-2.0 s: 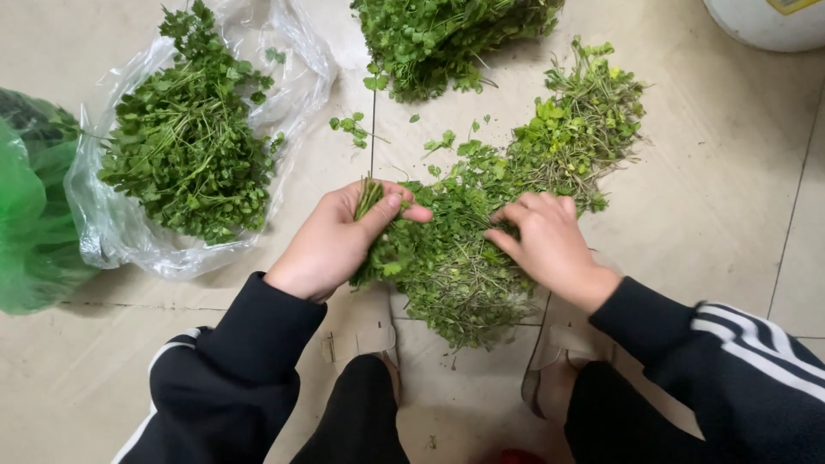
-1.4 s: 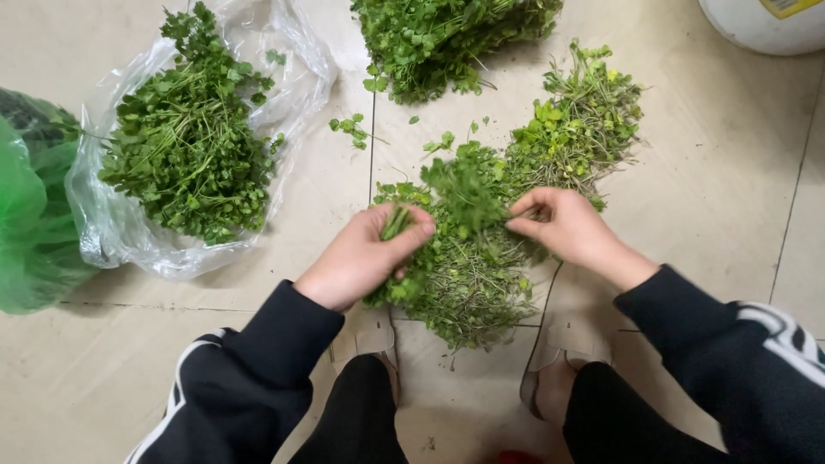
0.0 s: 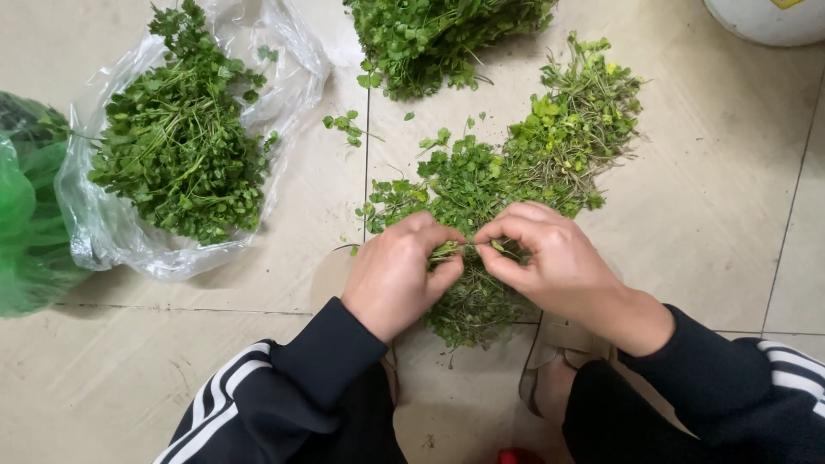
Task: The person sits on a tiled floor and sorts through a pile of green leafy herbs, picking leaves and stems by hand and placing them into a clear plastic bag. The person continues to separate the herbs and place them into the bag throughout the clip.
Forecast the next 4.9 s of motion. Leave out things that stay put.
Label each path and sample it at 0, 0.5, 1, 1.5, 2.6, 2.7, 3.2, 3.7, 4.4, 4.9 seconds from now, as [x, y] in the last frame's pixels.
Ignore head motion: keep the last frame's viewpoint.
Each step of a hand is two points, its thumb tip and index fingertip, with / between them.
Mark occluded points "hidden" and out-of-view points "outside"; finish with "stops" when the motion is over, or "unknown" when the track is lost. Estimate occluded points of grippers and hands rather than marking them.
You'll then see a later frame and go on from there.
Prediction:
small bunch of trimmed cilantro: [442, 253] [389, 213] [438, 247] [409, 234] [399, 240] [405, 235] [429, 247] [408, 235] [429, 261] [413, 255]
left hand: [459, 262]/[459, 245] [398, 191]/[412, 184] [455, 247]/[457, 238] [443, 217]/[451, 219] [428, 202]/[430, 201] [436, 220]/[443, 217] [448, 242]/[457, 234] [438, 223]/[447, 218] [449, 262]/[453, 256] [444, 244]/[455, 247]
right hand: [482, 249]/[477, 245] [494, 238]/[481, 236] [488, 242]/[475, 239] [483, 277]/[469, 276] [511, 221]/[504, 220] [506, 222]/[498, 221] [495, 233]/[486, 239] [482, 237]/[476, 238] [487, 258]/[478, 255] [492, 265]/[490, 261]

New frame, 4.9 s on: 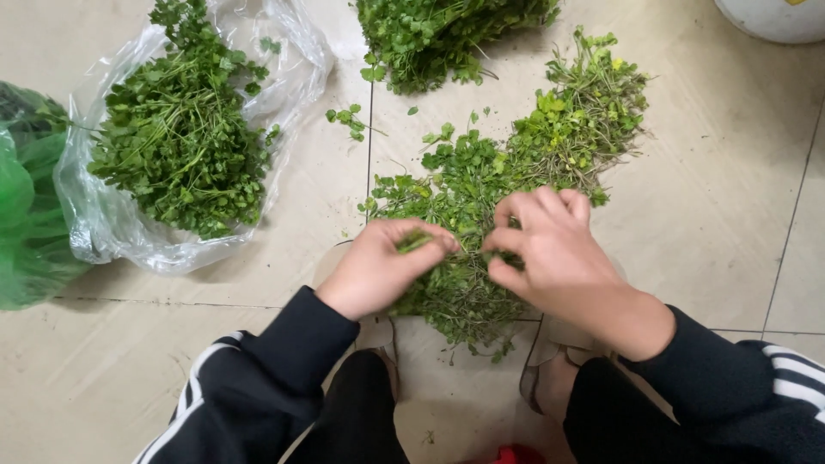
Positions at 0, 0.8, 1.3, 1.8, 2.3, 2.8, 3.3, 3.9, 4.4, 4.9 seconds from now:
small bunch of trimmed cilantro: [415, 251] [395, 273] hidden hidden hidden hidden hidden hidden hidden hidden
thin bunch of cilantro sprigs: hidden hidden hidden hidden [476, 183] [484, 198] [463, 181] [462, 189] [462, 188] [459, 195]
left hand: [447, 240]/[457, 244] [407, 222]/[412, 234] [223, 117]/[172, 69] [247, 149]/[200, 92] [424, 233]/[418, 202] [461, 258]/[465, 248] [460, 215]/[464, 204] [442, 213]/[449, 205] [454, 222]/[459, 216] [457, 229]/[458, 233]
right hand: [495, 262]/[493, 258] [479, 244]/[456, 219] [518, 216]/[501, 199] [519, 210]/[518, 208] [490, 223]/[498, 218] [520, 214]/[521, 214] [510, 215]/[500, 216] [515, 208]/[496, 228] [507, 222]/[495, 236] [501, 224]/[488, 240]

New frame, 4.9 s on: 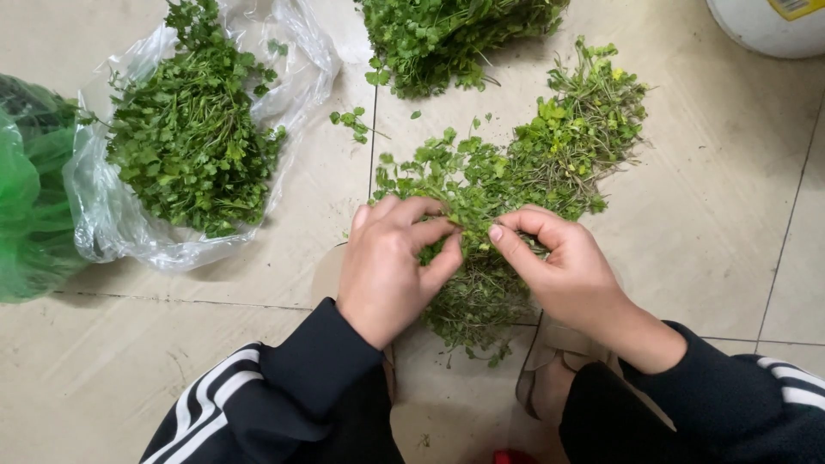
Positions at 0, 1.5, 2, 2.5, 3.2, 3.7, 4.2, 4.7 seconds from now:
thin bunch of cilantro sprigs: [458, 200] [460, 204] [455, 207] [456, 217] [415, 209] [444, 236] [332, 189] hidden
left hand: [455, 233]/[456, 237] [447, 224]/[455, 222] [452, 233]/[457, 222] [456, 235]/[456, 233] [389, 187]/[402, 182] [451, 240]/[451, 234] [328, 149]/[341, 158] [175, 114]/[165, 97]
right hand: [498, 229]/[485, 245] [501, 238]/[492, 249] [493, 243]/[486, 254] [494, 245]/[485, 254] [498, 246]/[484, 253] [482, 261]/[477, 265] [487, 204]/[486, 194] [525, 29]/outside

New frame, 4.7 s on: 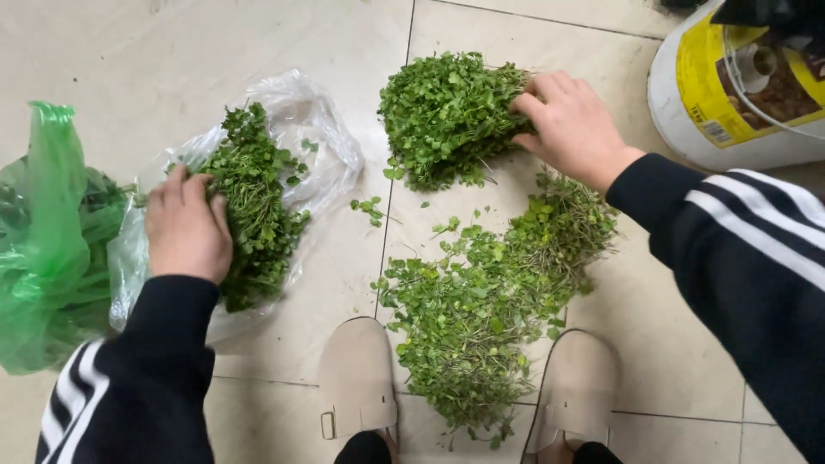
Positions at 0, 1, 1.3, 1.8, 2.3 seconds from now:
left hand: [219, 196]/[210, 181] [405, 300]/[414, 262] [433, 326]/[450, 294] [452, 337]/[471, 331] [473, 332]/[479, 329]
right hand: [517, 141]/[519, 107] [500, 272]/[500, 273] [505, 288]/[506, 278] [502, 296]/[502, 268] [502, 288]/[503, 282]

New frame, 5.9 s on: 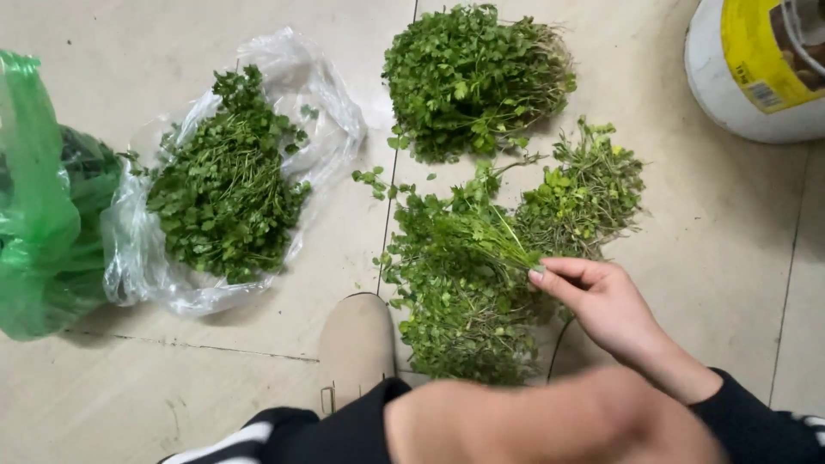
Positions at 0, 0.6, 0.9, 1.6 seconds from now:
left hand: [653, 440]/outside [493, 273]/[492, 256] [481, 263]/[486, 250] [481, 272]/[467, 266]

